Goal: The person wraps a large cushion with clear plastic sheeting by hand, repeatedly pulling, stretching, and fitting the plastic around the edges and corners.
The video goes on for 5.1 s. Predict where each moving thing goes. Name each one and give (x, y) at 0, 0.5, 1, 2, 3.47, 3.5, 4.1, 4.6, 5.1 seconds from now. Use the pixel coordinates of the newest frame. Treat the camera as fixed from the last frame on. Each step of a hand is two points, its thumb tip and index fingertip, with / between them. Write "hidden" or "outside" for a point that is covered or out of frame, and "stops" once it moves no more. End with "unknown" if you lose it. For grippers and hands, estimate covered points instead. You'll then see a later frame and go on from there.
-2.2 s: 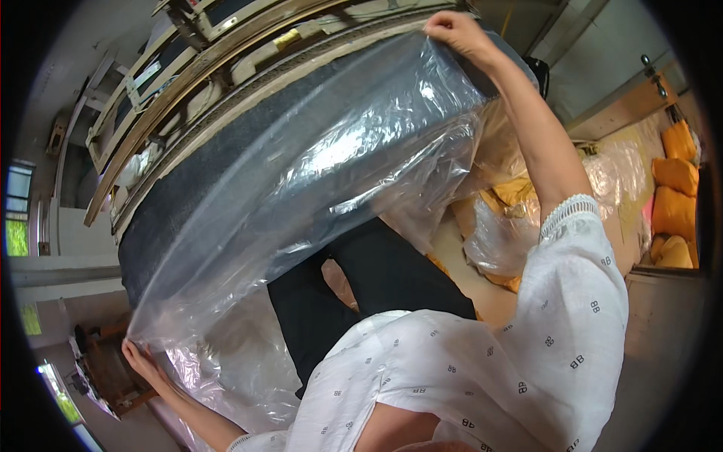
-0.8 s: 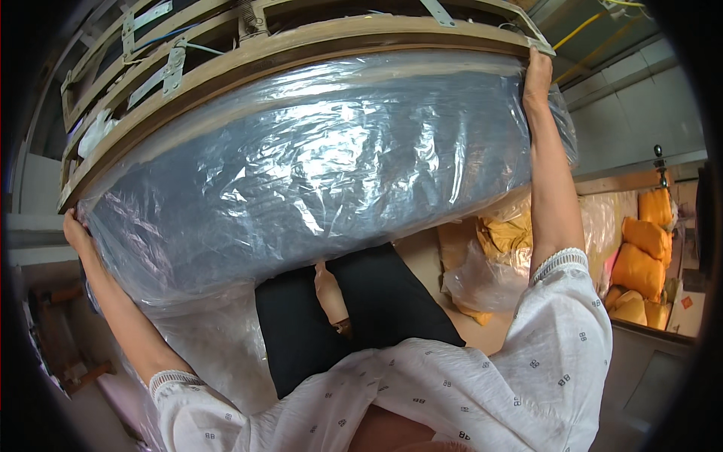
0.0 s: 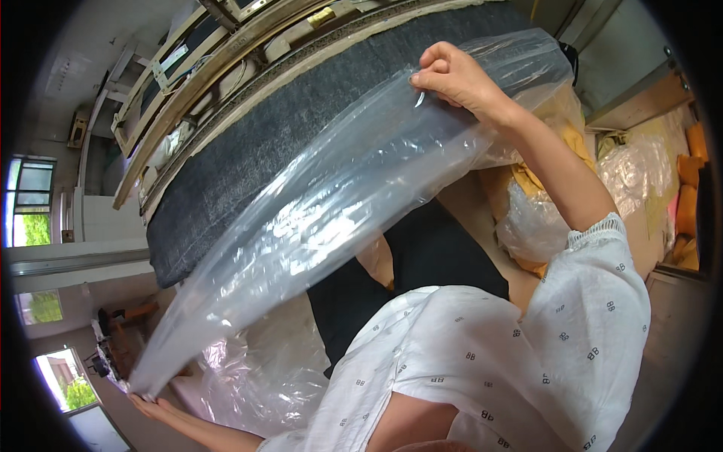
large clear plastic sheet: (333, 203) (376, 245) (420, 224) (443, 213) (449, 135) (448, 130) (345, 154) (280, 198) (254, 202)
left hand: (128, 397)/(127, 392) (164, 302)/(158, 295) (462, 197)/(458, 192) (472, 187)/(476, 173) (147, 261)/(152, 256) (155, 259)/(158, 254) (153, 236)/(154, 241) (151, 211)/(152, 210) (152, 205)/(152, 205)
right hand: (417, 77)/(424, 67) (462, 183)/(451, 168) (489, 193)/(491, 182) (473, 212)/(469, 187) (619, 18)/(620, 15) unknown

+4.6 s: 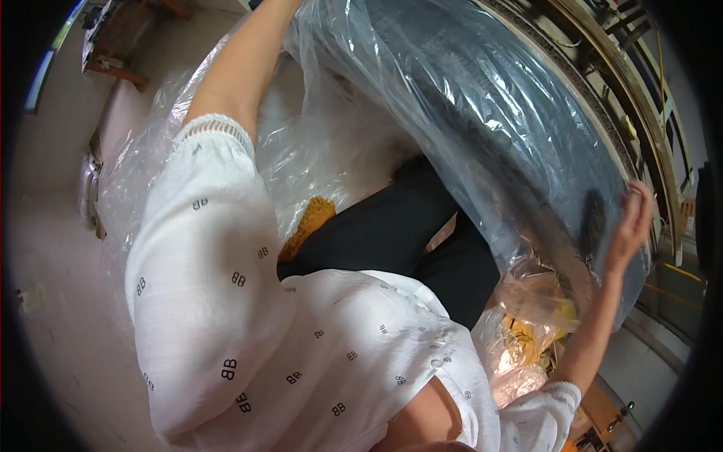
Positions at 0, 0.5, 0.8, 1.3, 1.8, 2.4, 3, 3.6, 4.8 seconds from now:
large clear plastic sheet: (463, 124) (436, 86) (408, 70) (427, 73) (489, 142) (560, 257) (529, 234) (511, 202) (493, 167)
right hand: (635, 195)/(631, 182) (377, 4)/outside outside (605, 47)/(594, 25) (603, 311)/(594, 297) (607, 411)/(615, 407) (610, 325)/(618, 327) (614, 280)/(628, 266) (648, 266)/(651, 264)

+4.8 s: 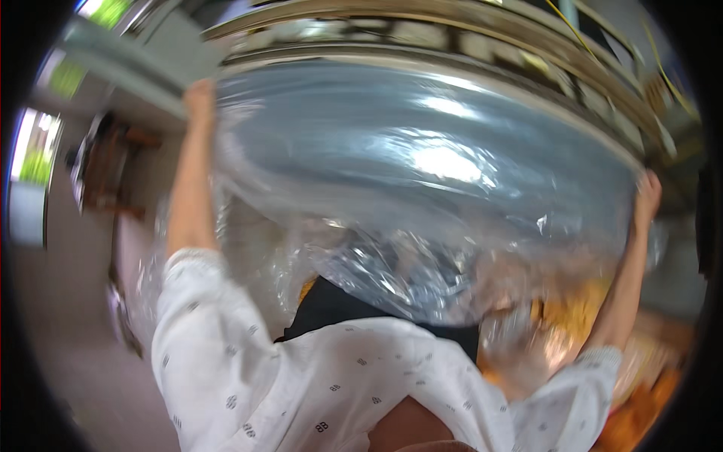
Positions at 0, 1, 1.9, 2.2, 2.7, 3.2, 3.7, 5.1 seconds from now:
large clear plastic sheet: (418, 186) (412, 169) (506, 200) (510, 218) (440, 205) (436, 198) (444, 197) (430, 166)
left hand: (206, 82)/(204, 82) (212, 68)/(219, 66) (373, 69)/(375, 61) (452, 103)/(445, 101) (210, 148)/(208, 149) (213, 174)/(210, 175) (218, 175)/(215, 177) (284, 47)/(284, 50)
right hand: (644, 173)/(647, 168) (653, 163)/(655, 172) (614, 215)/(630, 201) (634, 207)/(645, 199) (546, 213)/(567, 181) (556, 167)/(566, 140) (575, 146)/(579, 149) (600, 123)/(606, 127)

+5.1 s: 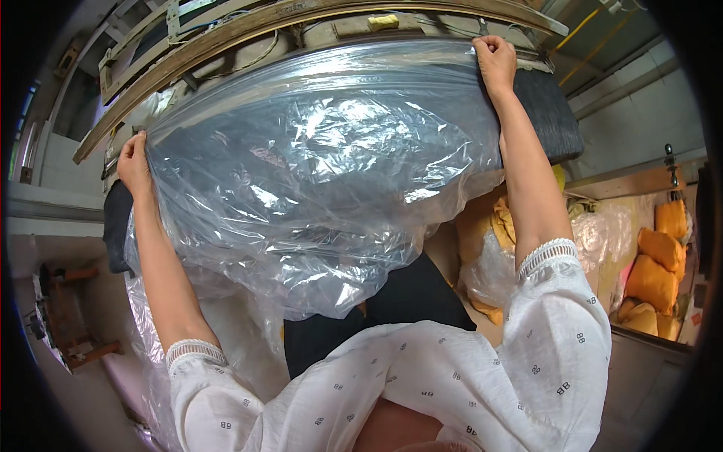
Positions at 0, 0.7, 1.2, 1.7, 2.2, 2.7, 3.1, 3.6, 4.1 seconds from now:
large clear plastic sheet: (322, 175) (322, 160) (354, 185) (401, 259) (345, 424) (369, 348) (264, 279) (322, 294) (368, 165)
left hand: (140, 134)/(141, 137) (135, 143)/(136, 148) (137, 213)/(128, 204) (361, 247)/(360, 241) (192, 362)/(152, 318) (100, 388)/(36, 292) (97, 252)/(92, 206) (77, 228)/(72, 214) (107, 230)/(109, 228)
right hand: (475, 42)/(482, 43) (494, 34)/(497, 43) (495, 83)/(494, 80) (523, 98)/(516, 94) (454, 289)/(423, 284) (459, 248)/(457, 244) (505, 245)/(504, 220) (520, 231)/(520, 225) (551, 92)/(557, 72)

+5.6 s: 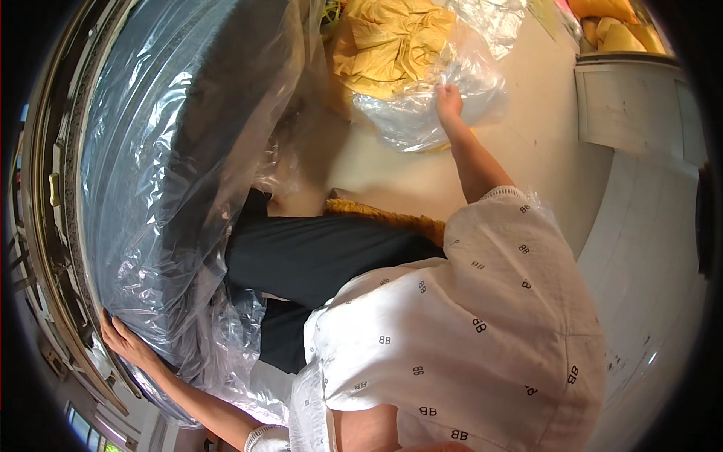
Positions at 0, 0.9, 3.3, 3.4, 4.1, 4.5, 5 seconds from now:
large clear plastic sheet: (175, 192) (210, 230) (170, 338) (172, 341) (177, 349) (195, 378) (207, 273)
crumpled clear plastic sheet: (429, 107) (489, 115) (281, 401) (279, 394) (260, 380) stops
left hand: (112, 321)/(100, 308) (329, 218)/(320, 193) (265, 409)/(256, 407) (272, 407)/(263, 405) (160, 405)/(159, 402) (207, 438)/(204, 435) (237, 387)/(236, 387)
right hand: (441, 83)/(448, 89) (364, 106)/(361, 113) (184, 329)/(146, 331) (190, 325)/(151, 328) (167, 317)/(137, 298) (111, 303)/(95, 287) (114, 195)/(93, 182)

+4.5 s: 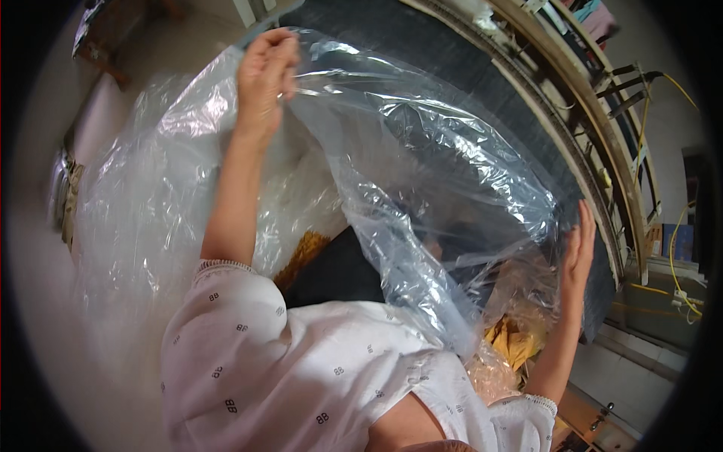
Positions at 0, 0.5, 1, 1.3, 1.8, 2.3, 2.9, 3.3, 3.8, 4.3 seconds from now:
large clear plastic sheet: (429, 158) (432, 183) (425, 166) (426, 173) (425, 176) (471, 172) (525, 231) (501, 225) (483, 191) (465, 144)
crumpled clear plastic sheet: (412, 271) (412, 271) (412, 271) (412, 271) (412, 271) (456, 295) (445, 300) (416, 296) (472, 284) (449, 251)
left hand: (289, 43)/(292, 38) (282, 120)/(281, 117) (300, 75)/(301, 73) (298, 79)/(298, 72) (286, 56)/(288, 53) outside outside outside outside outside
right hand: (578, 229)/(582, 205) (574, 236)/(586, 218) (574, 242)/(587, 223) (573, 240)/(583, 228) (581, 245)/(582, 243) (586, 251)/(587, 251) (627, 345)/(629, 344) (594, 301)/(604, 296) (625, 276)/(627, 274) (533, 195)/(540, 191)

